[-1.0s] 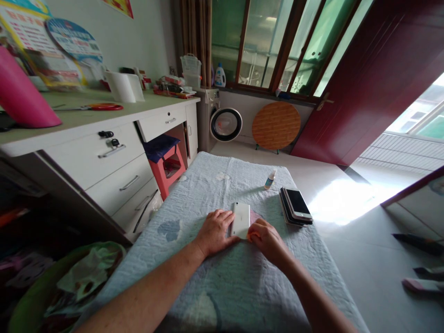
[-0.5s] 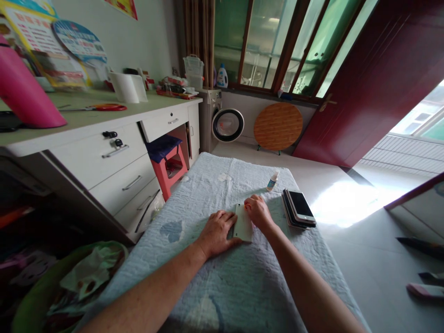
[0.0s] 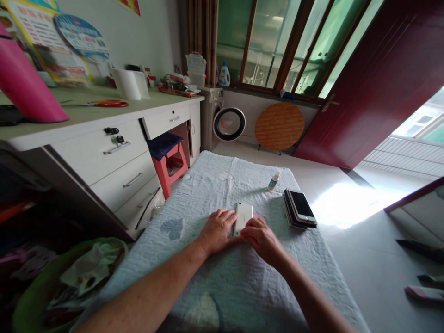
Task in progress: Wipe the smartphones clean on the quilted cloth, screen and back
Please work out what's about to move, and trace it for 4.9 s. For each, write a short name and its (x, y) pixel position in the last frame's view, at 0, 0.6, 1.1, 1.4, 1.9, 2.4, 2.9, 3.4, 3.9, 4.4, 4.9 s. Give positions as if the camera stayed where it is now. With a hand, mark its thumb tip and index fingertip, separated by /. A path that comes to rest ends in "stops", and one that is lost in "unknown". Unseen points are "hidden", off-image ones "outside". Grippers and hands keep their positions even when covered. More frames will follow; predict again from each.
small orange wiping cloth: (244, 235) (238, 202) (252, 207) (252, 223) (248, 238) (248, 238) (248, 238) (248, 237) (240, 228) (239, 202) (240, 202)
left hand: (244, 239)/(239, 216) (245, 241)/(241, 216) (243, 241)/(240, 217) (244, 241)/(240, 217) (240, 243)/(241, 218) (233, 229)/(240, 217) (233, 231)/(239, 217) (233, 232)/(240, 217) (241, 240)/(238, 218) (241, 241)/(236, 215) (238, 238)/(233, 205)
right hand: (245, 234)/(242, 240) (238, 200)/(236, 203) (255, 206)/(252, 207) (255, 224)/(252, 224) (251, 240)/(249, 244) (237, 236)/(236, 237) (242, 237)/(240, 238) (250, 239)/(249, 240) (240, 226)/(238, 231) (240, 203)/(237, 206) (235, 232)/(233, 238)

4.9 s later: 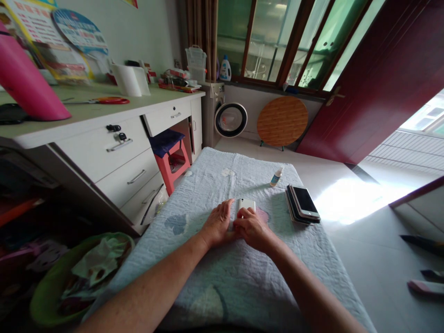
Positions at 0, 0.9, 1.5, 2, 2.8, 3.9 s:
white smartphone: (246, 209) (247, 219) (247, 218) (247, 216) (247, 212) (249, 217)
small orange wiping cloth: (243, 198) (243, 198) (255, 205) (255, 233) hidden (252, 202)
left hand: (241, 233)/(236, 201) (243, 237)/(244, 214) stops
right hand: (238, 227)/(236, 233) (246, 196)/(242, 200) (257, 207)/(254, 206) (259, 234)/(255, 238) (239, 233)/(239, 234) (252, 202)/(248, 203)

